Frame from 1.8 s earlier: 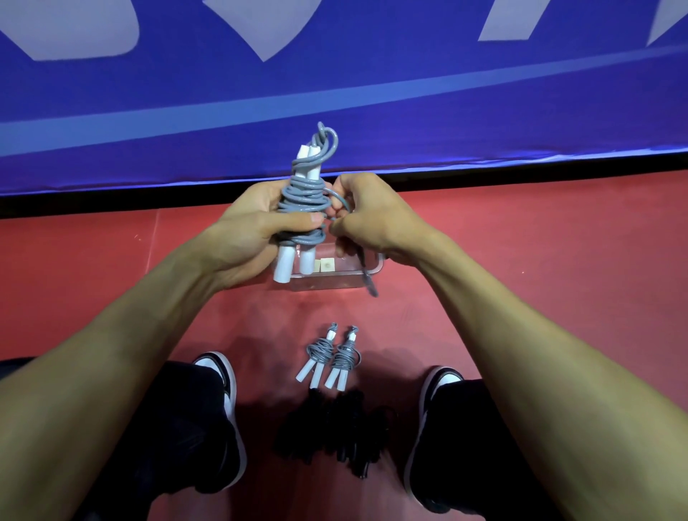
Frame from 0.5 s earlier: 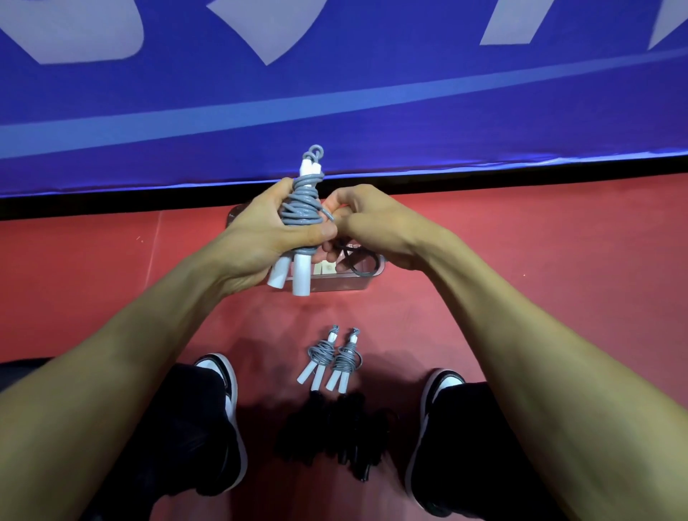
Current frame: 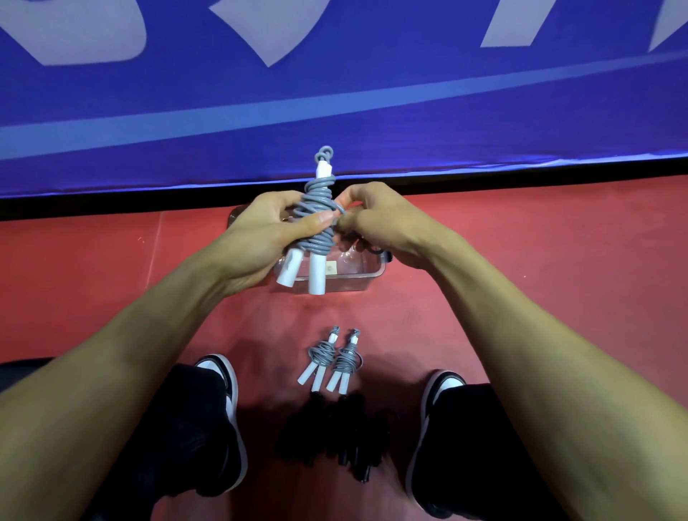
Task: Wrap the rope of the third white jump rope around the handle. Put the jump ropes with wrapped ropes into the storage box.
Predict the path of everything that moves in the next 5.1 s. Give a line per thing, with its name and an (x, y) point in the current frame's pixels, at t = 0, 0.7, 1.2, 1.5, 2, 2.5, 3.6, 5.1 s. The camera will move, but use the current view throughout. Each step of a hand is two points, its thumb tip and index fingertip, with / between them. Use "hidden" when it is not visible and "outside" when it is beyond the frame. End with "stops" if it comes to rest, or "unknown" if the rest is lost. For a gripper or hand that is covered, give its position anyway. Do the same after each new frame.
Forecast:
white jump rope with grey cord: (315, 219) (312, 223) (300, 220) (240, 195) (268, 212) (299, 215) (298, 258) (300, 261)
left hand: (332, 220)/(338, 212) (335, 235)/(321, 211) (322, 235)/(324, 219) (268, 204)/(259, 187) (280, 205)/(262, 195) (300, 219)/(287, 211) (304, 252)/(307, 256) (324, 342)/(318, 333)
right hand: (340, 223)/(333, 220) (338, 227)/(341, 227) (330, 209)/(331, 217) (291, 210)/(297, 220) (312, 217)/(293, 211) (301, 228)/(311, 222) (314, 261)/(304, 249) (319, 326)/(326, 325)

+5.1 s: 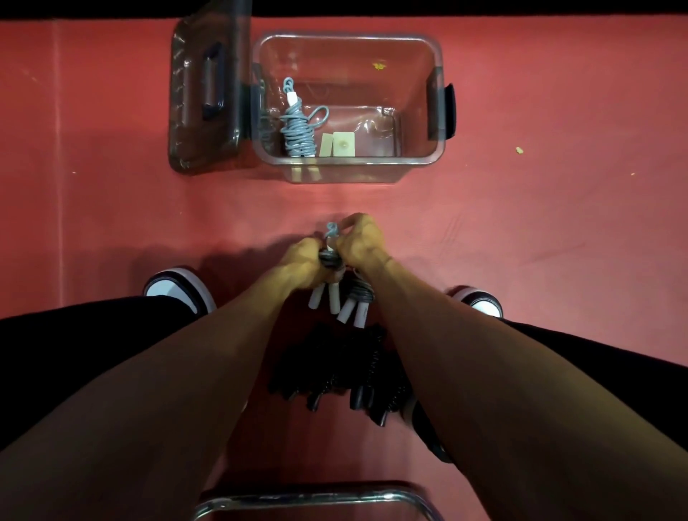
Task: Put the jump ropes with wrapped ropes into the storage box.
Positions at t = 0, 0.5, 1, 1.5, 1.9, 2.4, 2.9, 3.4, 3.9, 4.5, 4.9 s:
white jump rope with grey cord: (329, 263) (329, 212) (320, 79) (334, 95) (336, 112) stops
white jump rope with grey cord: (360, 292) (360, 292) (360, 292) (360, 292) (360, 292) (360, 292) (364, 280) (365, 281) (358, 207) (361, 94) (365, 94)
right hand: (328, 238)/(337, 235) (322, 179)/(338, 181) (313, 91)/(337, 68) (341, 101)/(348, 89) (348, 125)/(351, 106) (404, 188)/(388, 174) (360, 280)/(371, 286) (350, 283)/(369, 284) (352, 208)/(365, 205) (374, 92)/(372, 76) (373, 98)/(372, 86)

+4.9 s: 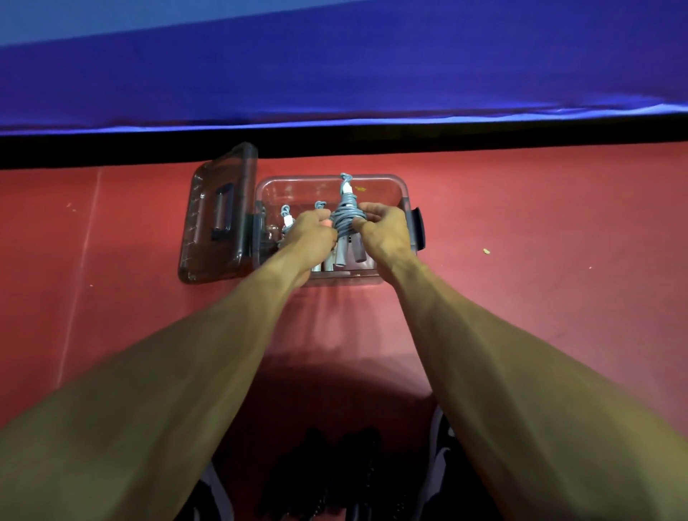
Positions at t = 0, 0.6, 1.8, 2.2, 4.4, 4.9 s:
white jump rope with grey cord: (347, 218) (354, 236) stops
black jump rope: (285, 483) (285, 483) (304, 412) (312, 340) (297, 230) (297, 230)
black jump rope: (316, 473) (316, 473) (316, 473) (321, 386) (304, 302) (314, 313)
left hand: (325, 236)/(340, 227) (318, 276)/(333, 268) (298, 428)/(287, 405) (313, 338)/(305, 325) unknown
right hand: (353, 224)/(352, 214) (369, 267)/(357, 259) (306, 406)/(307, 388) (318, 335)/(323, 316) (320, 314)/(310, 312) (333, 328)/(324, 327)

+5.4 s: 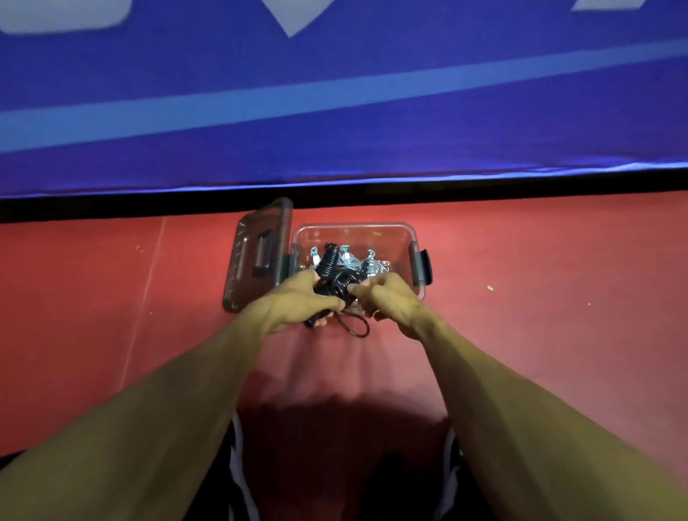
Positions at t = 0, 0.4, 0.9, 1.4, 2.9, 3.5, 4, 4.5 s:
black jump rope: (340, 288) (347, 253) (345, 267) (345, 259) stops
black jump rope: (385, 489) (385, 489) (385, 489) (385, 489) (360, 318) (368, 262) (372, 266) (378, 269)
left hand: (346, 303)/(334, 293) (356, 263)/(346, 262) (341, 279)/(338, 280) (360, 339)/(367, 346) (374, 315)/(362, 310) (357, 264)/(369, 256) (351, 261)/(354, 241) (358, 363)/(367, 360)
right hand: (350, 289)/(357, 298) (369, 261)/(357, 255) (358, 287)/(344, 274) (376, 325)/(368, 324) (367, 308)/(369, 298) (376, 255)/(376, 253) (380, 268)/(381, 252) (392, 338)/(377, 345)

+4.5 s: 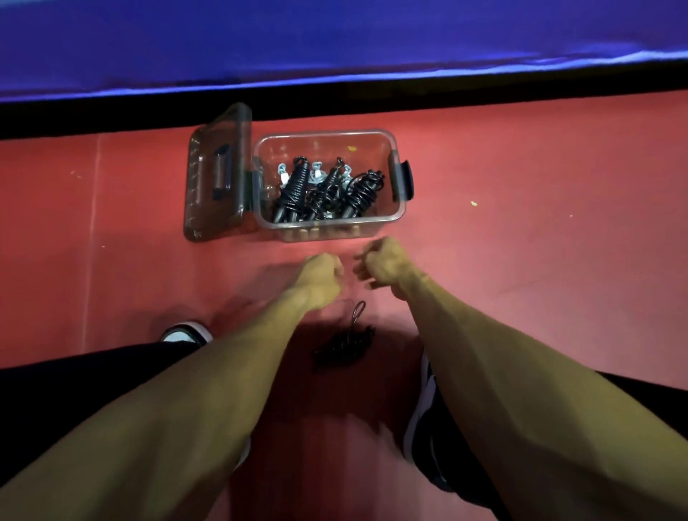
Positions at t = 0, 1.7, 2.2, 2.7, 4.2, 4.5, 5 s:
black jump rope: (362, 193) (362, 193) (362, 193) (347, 183) (332, 174) (332, 174) hidden
black jump rope: (346, 346) (377, 171) (366, 178) hidden (360, 185) (360, 185) hidden
translucent grey storage box lid: (218, 173) (218, 173) (218, 173) (218, 173) (189, 139) (214, 119) (333, 164)
right hand: (370, 257)/(355, 264) (363, 164)/(379, 180) (366, 169)/(377, 161) (366, 186)/(367, 170) (198, 159)/(211, 131) (224, 160)/(231, 126) (306, 207)/(309, 178)

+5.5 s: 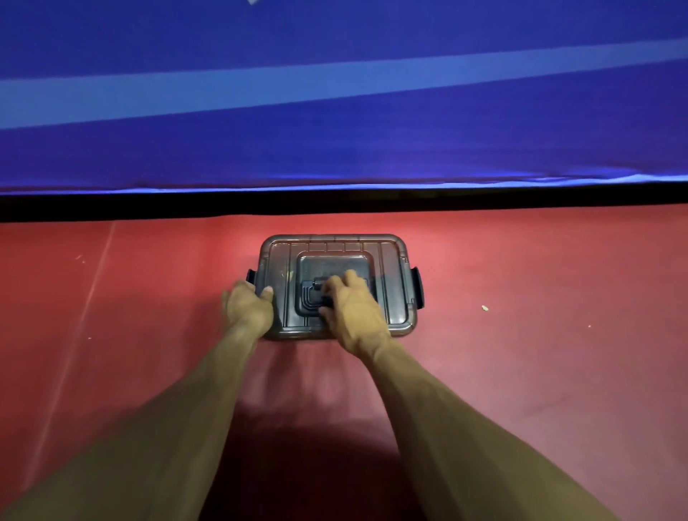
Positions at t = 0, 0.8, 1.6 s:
translucent grey storage box lid: (335, 286) (335, 287) (331, 310)
left hand: (267, 285)/(260, 292) (263, 284)/(256, 286) (222, 261)/(233, 261)
right hand: (327, 309)/(328, 288) (390, 287)/(415, 283) (406, 237)/(405, 250)

